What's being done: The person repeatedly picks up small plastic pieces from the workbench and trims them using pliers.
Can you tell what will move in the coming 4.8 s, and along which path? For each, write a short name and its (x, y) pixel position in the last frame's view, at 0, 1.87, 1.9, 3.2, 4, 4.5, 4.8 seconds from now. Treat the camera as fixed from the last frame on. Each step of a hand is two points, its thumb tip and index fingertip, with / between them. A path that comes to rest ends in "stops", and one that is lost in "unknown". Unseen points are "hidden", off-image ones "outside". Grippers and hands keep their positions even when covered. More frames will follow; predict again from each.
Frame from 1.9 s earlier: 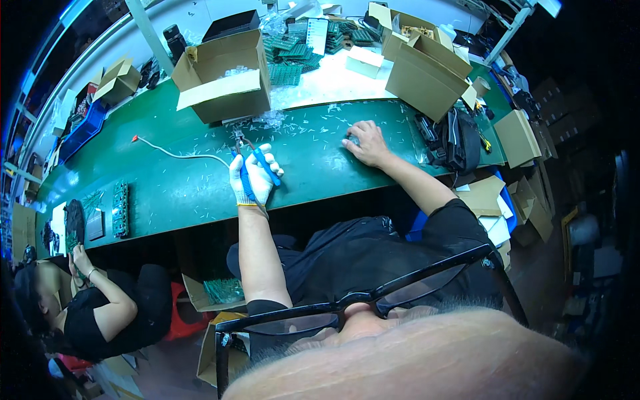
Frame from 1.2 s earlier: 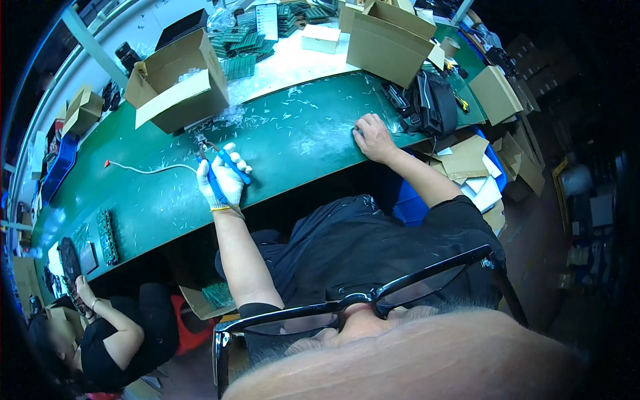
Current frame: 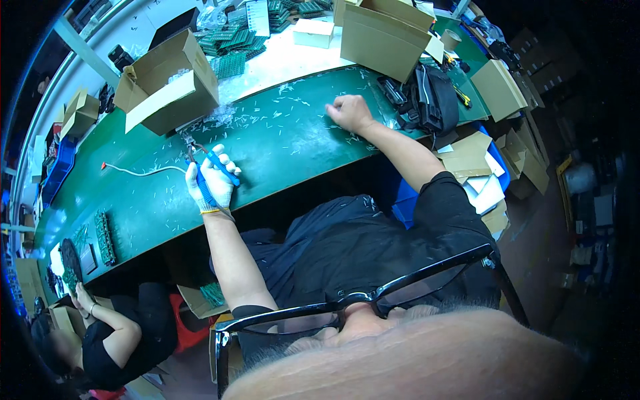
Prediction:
blue-handled cutting pliers: (201, 163) (212, 203) (212, 202) (175, 196) stops
left hand: (189, 165)/(221, 145) (197, 230)/(242, 198) (198, 230)/(246, 198) (162, 202)/(183, 170) stops
right hand: (327, 107)/(336, 110) (189, 200)/(177, 199) (190, 207)/(177, 209) (220, 137)/(217, 126) (231, 132)/(235, 119) (212, 146)/(211, 127) (234, 112)/(240, 103)

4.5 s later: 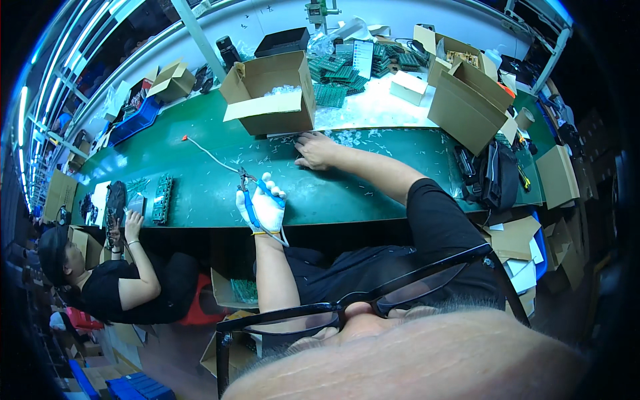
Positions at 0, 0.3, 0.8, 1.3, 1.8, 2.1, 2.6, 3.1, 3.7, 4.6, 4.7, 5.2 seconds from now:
right hand: (295, 162)/(298, 145) (323, 140)/(330, 133) (329, 106)/(335, 93) (323, 93)/(328, 81) (320, 90)/(326, 87) (317, 122)/(316, 110) (330, 141)/(327, 129) (318, 128)/(321, 127) (342, 105)/(346, 93) (344, 123)/(345, 120) (342, 121)/(342, 116) (365, 110)/(367, 108)

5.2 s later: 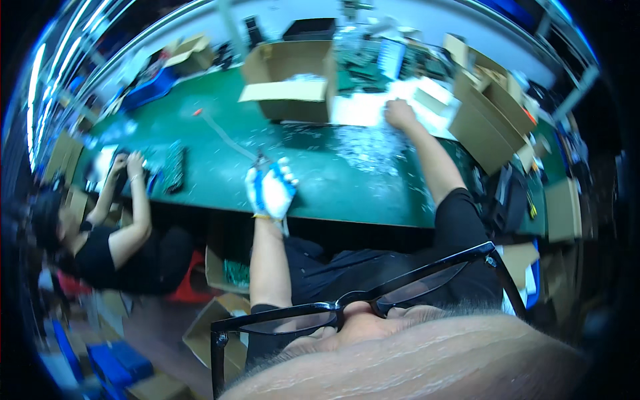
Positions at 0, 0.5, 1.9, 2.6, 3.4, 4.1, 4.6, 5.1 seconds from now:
blue-handled cutting pliers: (265, 175) (260, 171) (264, 168) (262, 169) (262, 171) (293, 173) (341, 186) (344, 189)
small clear plastic piece: hidden hidden hidden hidden hidden (367, 154) (356, 162) (357, 168)
left hand: (251, 170)/(286, 159) (245, 173)/(278, 162) (249, 169)/(282, 159) (248, 171)/(282, 161) (248, 170)/(281, 160) (291, 171)/(308, 168) (348, 198)/(344, 192) (351, 201)/(348, 196)
right hand: (387, 111)/(389, 110) (369, 113)/(371, 105) (399, 131)/(402, 119) (397, 122)/(402, 116) (394, 149)/(400, 132) (375, 148)/(372, 137) (365, 164)/(362, 160) (364, 168)/(364, 165)

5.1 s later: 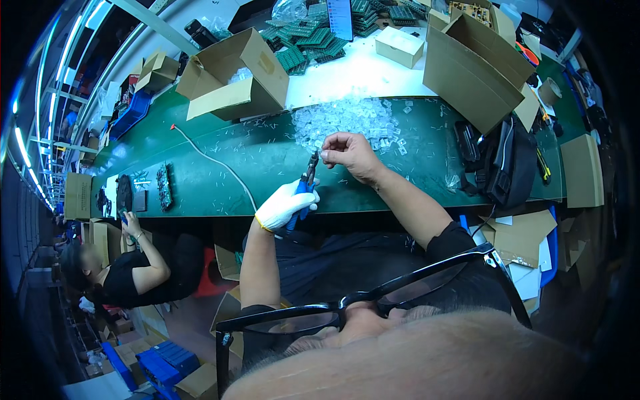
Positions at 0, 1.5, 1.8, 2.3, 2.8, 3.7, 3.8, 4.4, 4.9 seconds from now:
blue-handled cutting pliers: (307, 180) (285, 179) (287, 177) (299, 176) (300, 175) (302, 174) (302, 174) (302, 174) (278, 173)
small clear plastic piece: (319, 153) (319, 184) stops
small clear plastic piece: hidden (322, 120) (321, 127) (310, 145) (309, 144) (311, 145) (311, 146) (311, 150) (312, 160)
left hand: (313, 194)/(316, 185) (292, 183)/(302, 179) (295, 185)/(304, 181) (309, 187)/(312, 183) (309, 188)/(312, 183) (309, 189)/(313, 184) (309, 189)/(314, 183) (311, 191)/(314, 185) (287, 176)/(293, 172)
right hand: (322, 154)/(322, 150) (327, 129)/(323, 118) (326, 127)/(321, 122) (318, 144)/(313, 133) (316, 151)/(308, 138) (315, 145)/(313, 135) (314, 148)/(313, 137) (314, 153)/(315, 142) (312, 164)/(313, 154)

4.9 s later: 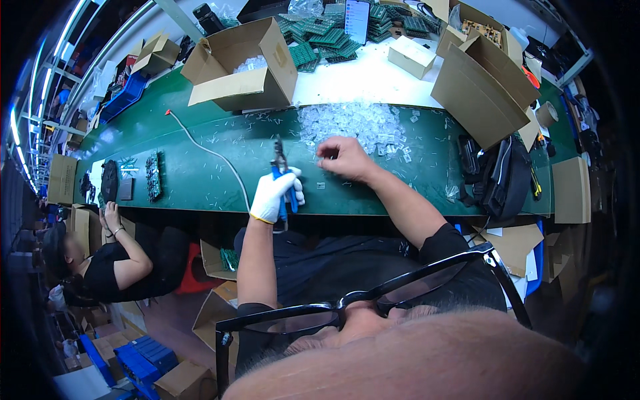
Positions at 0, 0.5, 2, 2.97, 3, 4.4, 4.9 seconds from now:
blue-handled cutting pliers: (282, 171) (281, 167) (299, 175) (283, 168) stops
small clear plastic piece: (319, 160) (318, 176) (318, 176) hidden hidden hidden hidden
small clear plastic piece: hidden (310, 143) (315, 149) (312, 174) (312, 174) hidden hidden
small clear plastic piece: hidden hidden hidden (309, 140) (309, 139) (316, 153) (317, 171)
left hand: (292, 174)/(297, 171) (291, 171)/(299, 170) (310, 190)/(305, 188) (291, 173)/(299, 172) stops
right hand: (318, 164)/(319, 154) (316, 150)/(311, 142) (318, 148)/(320, 124) (322, 147)/(311, 140) (322, 146)/(311, 138) (316, 154)/(315, 145) (326, 146)/(319, 141)

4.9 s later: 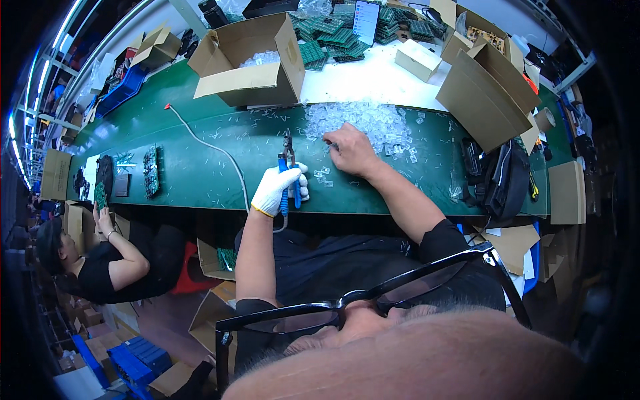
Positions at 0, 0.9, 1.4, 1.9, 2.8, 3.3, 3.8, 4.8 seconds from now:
blue-handled cutting pliers: (288, 163) (302, 166) (306, 168) (307, 169) (286, 164) (289, 164) (303, 165) (310, 158)
small clear plastic piece: (326, 141) (326, 137) (323, 138) (321, 141) (323, 170) hidden hidden hidden
small clear plastic piece: hidden hidden hidden hidden hidden (334, 122) (340, 117) (326, 133)
left hand: (298, 170)/(304, 168) (313, 178)/(313, 174) (318, 180)/(315, 175) (320, 183)/(317, 180) (294, 168)/(303, 168) (297, 169)/(304, 169) (313, 174)/(313, 171) (325, 171)/(312, 175)
right hand: (333, 145)/(326, 140) (330, 130)/(328, 122) (326, 136)/(323, 128) (322, 142)/(321, 136) (331, 145)/(327, 138) (337, 131)/(333, 122) (342, 123)/(343, 110) (329, 133)/(331, 114)

